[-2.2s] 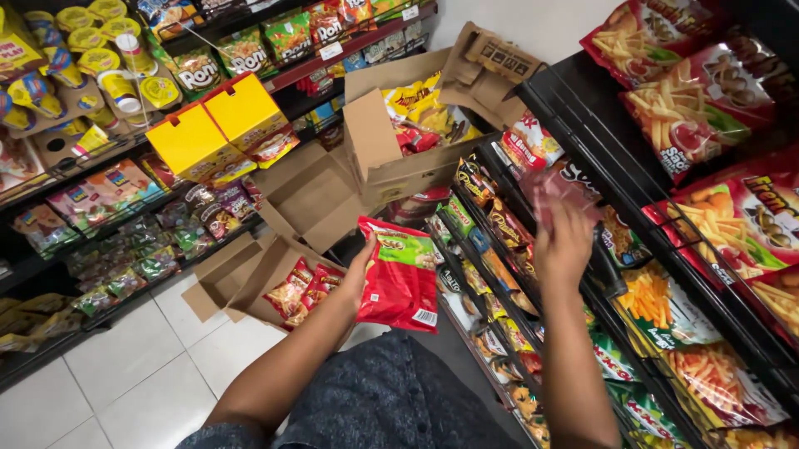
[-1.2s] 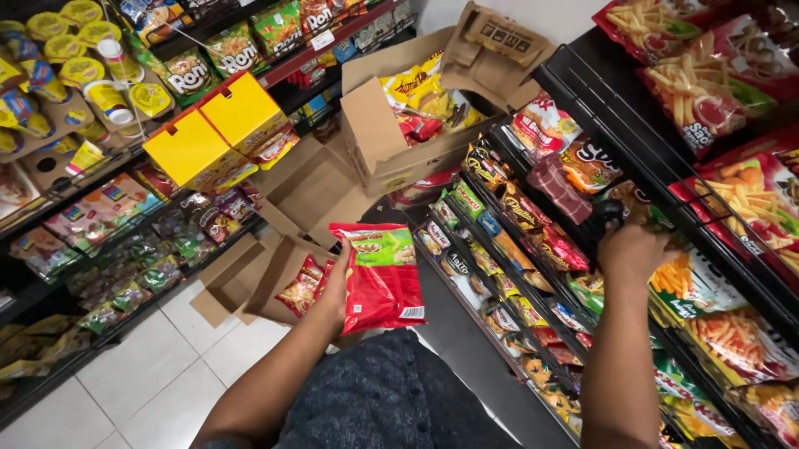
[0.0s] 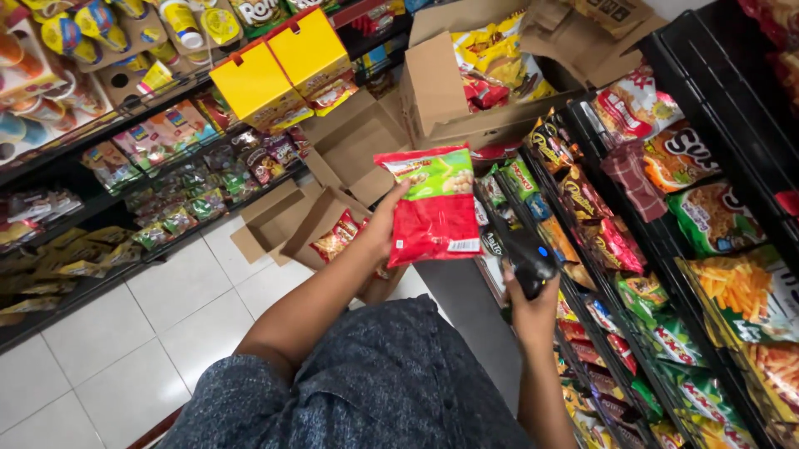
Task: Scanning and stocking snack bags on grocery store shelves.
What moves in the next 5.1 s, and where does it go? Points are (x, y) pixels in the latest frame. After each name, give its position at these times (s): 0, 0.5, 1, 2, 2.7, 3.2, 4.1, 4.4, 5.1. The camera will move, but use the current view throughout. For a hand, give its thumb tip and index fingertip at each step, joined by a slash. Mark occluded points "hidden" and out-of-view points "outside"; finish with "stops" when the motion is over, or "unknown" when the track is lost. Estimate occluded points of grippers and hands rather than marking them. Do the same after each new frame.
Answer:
red French Fries snack bag: (432, 206) (393, 203) (399, 201) (423, 217) (422, 214) (424, 217) (471, 212) (492, 218) (522, 235)
black barcode scanner: (529, 262) (469, 275) (480, 276) (497, 280) (509, 277) (707, 232) stops
left hand: (408, 181)/(432, 182) (366, 183)/(375, 184) (374, 184)/(368, 180) (418, 198)/(422, 192) (414, 194)/(416, 185) (409, 199)/(414, 193) (451, 210)/(452, 197) (484, 219)/(480, 209) (523, 166)/(526, 170)
right hand: (506, 273)/(522, 264) (455, 299)/(462, 286) (464, 299)/(470, 298) (505, 275)/(492, 267) (527, 280)/(512, 257) (690, 249)/(725, 242) (495, 266)/(536, 229) (485, 265)/(529, 231) (518, 271)/(535, 242)

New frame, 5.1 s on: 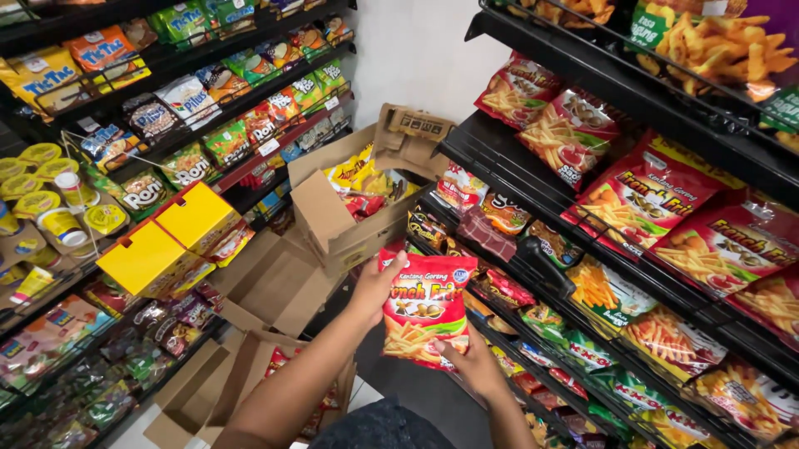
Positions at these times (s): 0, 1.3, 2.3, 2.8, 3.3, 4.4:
red French Fries snack bag: (426, 309) (572, 135) (572, 127) hidden hidden hidden
red French Fries snack bag: hidden hidden hidden hidden (292, 354) (235, 385)
left hand: (402, 254)/(408, 256) (549, 136)/(546, 91) (553, 127)/(540, 89) (312, 399)/(312, 403) (235, 417)/(236, 419) (232, 401)/(232, 394)
right hand: (435, 343)/(442, 311) (563, 335)/(568, 320) (543, 317)/(543, 305) unknown

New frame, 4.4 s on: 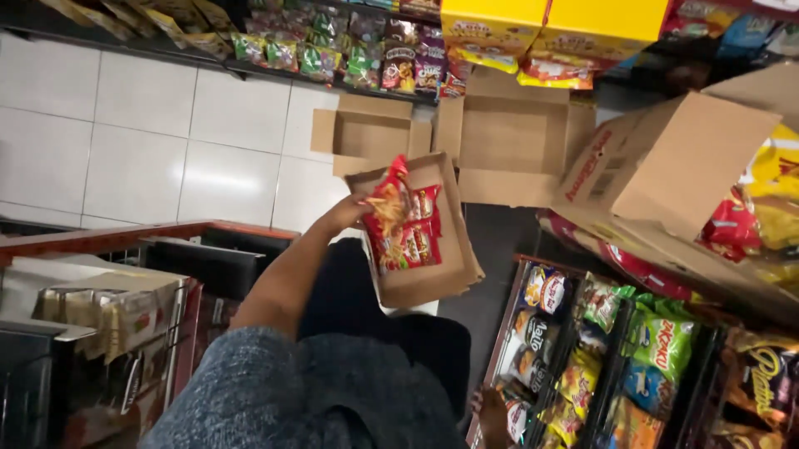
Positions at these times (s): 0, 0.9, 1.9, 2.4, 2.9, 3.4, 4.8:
red French Fries snack bag: (388, 207) (485, 270) (523, 355) (531, 362) (585, 357) (580, 357) (605, 352)
maroon checkered cloth: outside outside outside outside (794, 447) outside (608, 403)
left hand: (372, 209)/(377, 202) (432, 260)/(445, 255) (458, 334)/(479, 292) (508, 364)/(519, 337) (559, 355)/(569, 325) (559, 324)/(567, 326) (590, 248)/(619, 298)
right hand: (496, 391)/(485, 383) (502, 279)/(513, 266) (536, 369)/(566, 354) (578, 413)/(604, 409) outside outside (637, 445)/(640, 408)

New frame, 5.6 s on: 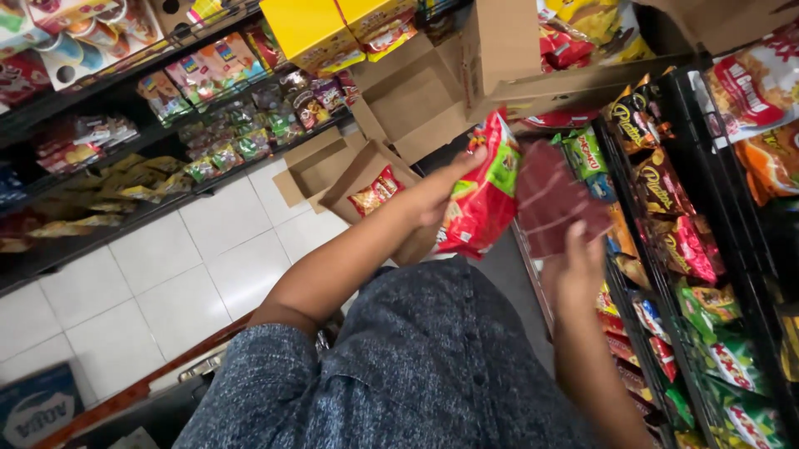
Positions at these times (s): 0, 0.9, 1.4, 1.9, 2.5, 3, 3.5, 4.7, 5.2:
red French Fries snack bag: (481, 190) (426, 148) (467, 122) (500, 145) (524, 159) (503, 150) (490, 144) (473, 109) (477, 114)
black barcode scanner: (775, 245) (775, 245) (775, 245) (775, 245) (773, 221) (785, 226) (560, 241) (570, 218) (591, 205)
maroon checkered cloth: (557, 200) (443, 182) (653, 200) (742, 145) (758, 169) stops
left hand: (482, 149)/(505, 161) (395, 106)/(451, 115) (436, 60)/(489, 81) (475, 78)/(531, 103) (486, 106)/(544, 114) (467, 104)/(506, 118) (459, 113)/(487, 118) (464, 90)/(458, 83) (468, 93)/(460, 78)
right hand: (571, 223)/(569, 193) (440, 236)/(432, 204) (688, 214)/(690, 199) (702, 138)/(769, 139) (771, 228)/outside (760, 254)/(798, 258) (554, 250)/(569, 239) (551, 236)/(556, 221) (586, 231)/(608, 202)

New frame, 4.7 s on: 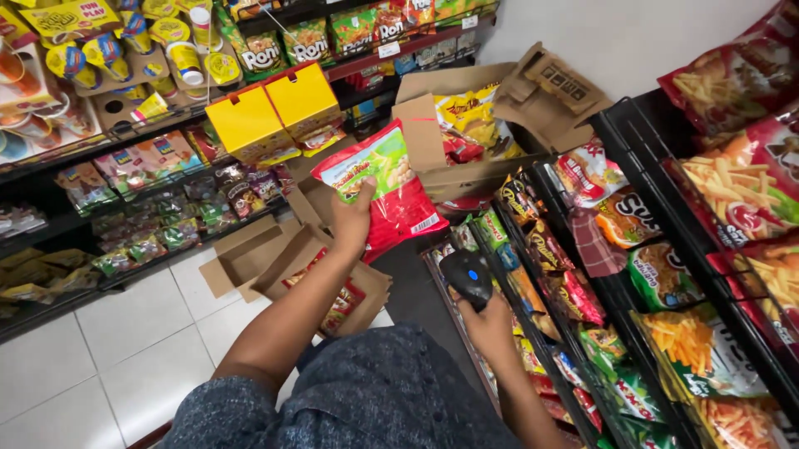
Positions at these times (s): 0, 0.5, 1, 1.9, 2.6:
red French Fries snack bag: (382, 193) (386, 197) (375, 236) (408, 221) (441, 205)
black barcode scanner: (469, 278) (485, 266) (615, 269) (630, 268) (642, 285)
left hand: (372, 179)/(368, 173) (376, 181)/(370, 170) (362, 216)/(372, 218) (392, 213)/(404, 212) (445, 238)/(428, 201)
right hand: (457, 295)/(460, 282) (484, 288)/(498, 263) (602, 284)/(629, 279) (625, 276)/(648, 267) (416, 287)/(463, 246)

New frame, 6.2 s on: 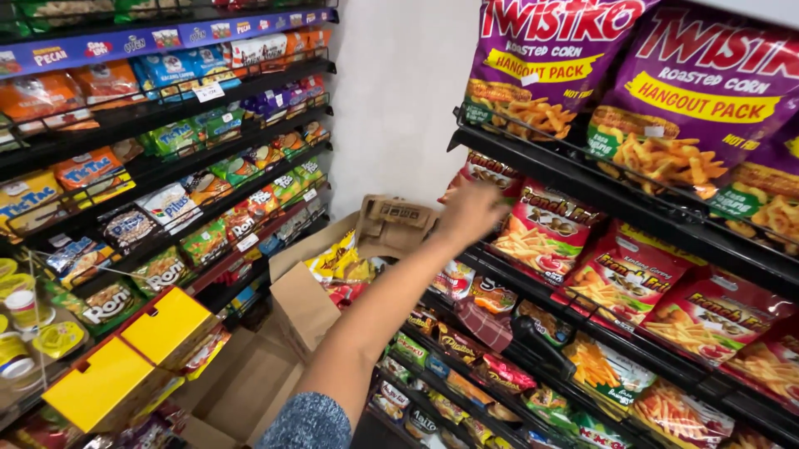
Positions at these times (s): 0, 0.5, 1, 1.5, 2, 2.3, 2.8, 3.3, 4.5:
red French Fries snack bag: (481, 178) (470, 202) stops
maroon checkered cloth: (486, 324) (486, 324) (486, 324) (486, 324) (486, 324) (486, 324) (486, 324) (486, 324) (446, 329)
left hand: (504, 209)/(492, 200) (552, 251)/(547, 218) (522, 359)/(516, 349) outside outside outside outside outside outside/(378, 436)

